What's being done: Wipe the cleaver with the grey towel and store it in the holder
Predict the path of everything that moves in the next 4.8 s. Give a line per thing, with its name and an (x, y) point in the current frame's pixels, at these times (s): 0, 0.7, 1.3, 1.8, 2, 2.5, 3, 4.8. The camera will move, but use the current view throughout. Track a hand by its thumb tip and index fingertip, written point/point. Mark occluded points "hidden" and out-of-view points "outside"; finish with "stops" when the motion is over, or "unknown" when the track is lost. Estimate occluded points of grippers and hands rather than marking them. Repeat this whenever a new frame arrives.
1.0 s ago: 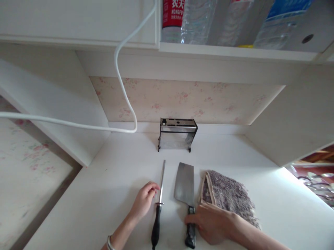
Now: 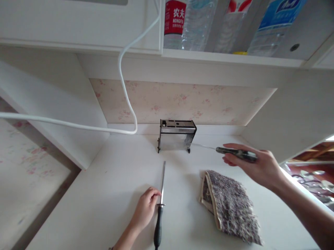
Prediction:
steel cleaver with dark handle: (211, 148) (208, 113) (209, 112) (193, 120) (195, 121) (192, 121) stops
honing steel with black handle: (161, 204) (161, 204) (161, 204) (161, 204) (161, 204) (161, 204) (163, 203) (174, 91)
left hand: (157, 194)/(161, 197) (157, 193)/(161, 196) (156, 193)/(161, 196) (157, 192)/(160, 194) (157, 192)/(160, 194) (156, 193)/(163, 193) (165, 213)/(174, 223) (177, 89)/(176, 88)
right hand: (227, 155)/(226, 147) (230, 109)/(228, 106) (229, 104)/(227, 102) (200, 112)/(201, 112) (193, 118)/(195, 118) (188, 123)/(190, 120) (203, 160)/(201, 158) (206, 171)/(202, 171)

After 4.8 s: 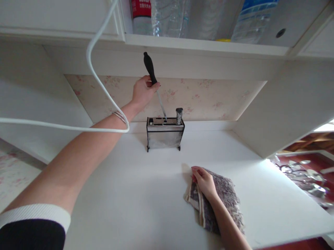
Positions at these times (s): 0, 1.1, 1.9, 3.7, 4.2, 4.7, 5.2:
honing steel with black handle: (156, 87) (166, 115) (212, 117) stops
black and steel knife holder: (165, 135) (165, 135) (165, 135) (207, 130) (204, 132) stops
fluffy grey towel: (216, 201) (216, 201) (216, 201) (216, 201) (216, 202) (242, 193) (239, 193)
left hand: (159, 85)/(158, 83) (169, 117)/(166, 117) (141, 125)/(143, 124) (194, 138)/(193, 132) (161, 177)/(163, 176) (150, 185)/(148, 186) (150, 184)/(149, 194)
right hand: (193, 169)/(191, 169) (194, 168)/(192, 169) (187, 150)/(188, 145) unknown

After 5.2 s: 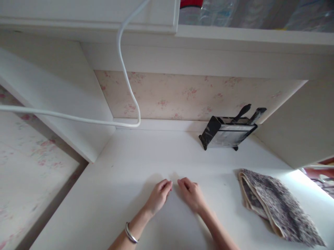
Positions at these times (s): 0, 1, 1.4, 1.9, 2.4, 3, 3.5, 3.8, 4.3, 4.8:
left hand: (173, 181)/(170, 191) (175, 182)/(171, 191) (174, 182)/(171, 191) (174, 182)/(171, 191) (174, 183)/(171, 192) (175, 183)/(172, 193) (177, 185)/(173, 193) (179, 191)/(174, 193) (178, 188)/(173, 191) (178, 189)/(173, 192)
right hand: (182, 181)/(182, 187) (180, 186)/(173, 179) (179, 186)/(173, 182) (179, 186)/(174, 185) stops

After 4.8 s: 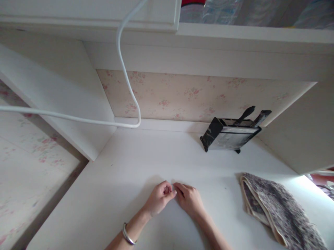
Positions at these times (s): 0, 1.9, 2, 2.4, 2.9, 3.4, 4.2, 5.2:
steel cleaver with dark handle: (259, 120) (259, 120) (259, 120) (259, 120) (259, 120) (259, 120) (201, 129) (174, 146)
honing steel with black handle: (240, 121) (240, 121) (240, 121) (240, 121) (186, 122) (191, 95) (72, 208) (89, 213)
black and steel knife holder: (230, 135) hidden (215, 137) (192, 140) (177, 143) stops
left hand: (176, 191)/(171, 193) (174, 189)/(169, 191) (174, 189)/(169, 192) (177, 157)/(173, 156) (184, 121)/(180, 122) (185, 81)/(183, 82) (89, 179)/(80, 174) (100, 218)/(101, 214)

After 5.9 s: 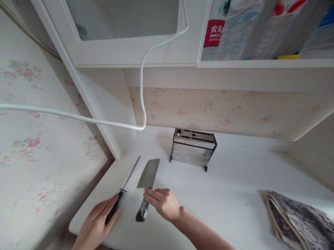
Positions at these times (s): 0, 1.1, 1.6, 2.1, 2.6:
honing steel with black handle: (123, 190) (135, 178) stops
black and steel knife holder: (192, 149) (192, 148) (175, 138) (162, 132) (161, 132)
fluffy grey towel: (302, 224) (302, 224) (319, 237) (196, 200) (178, 197)
left hand: (118, 213)/(120, 196) (181, 149)/(176, 138) (165, 137)/(163, 132) (153, 132)/(151, 127) (155, 134)/(148, 129)
right hand: (149, 200)/(143, 196) (175, 217)/(169, 206) (295, 231)/(301, 225) (188, 211)/(189, 199) (169, 208)/(172, 196)

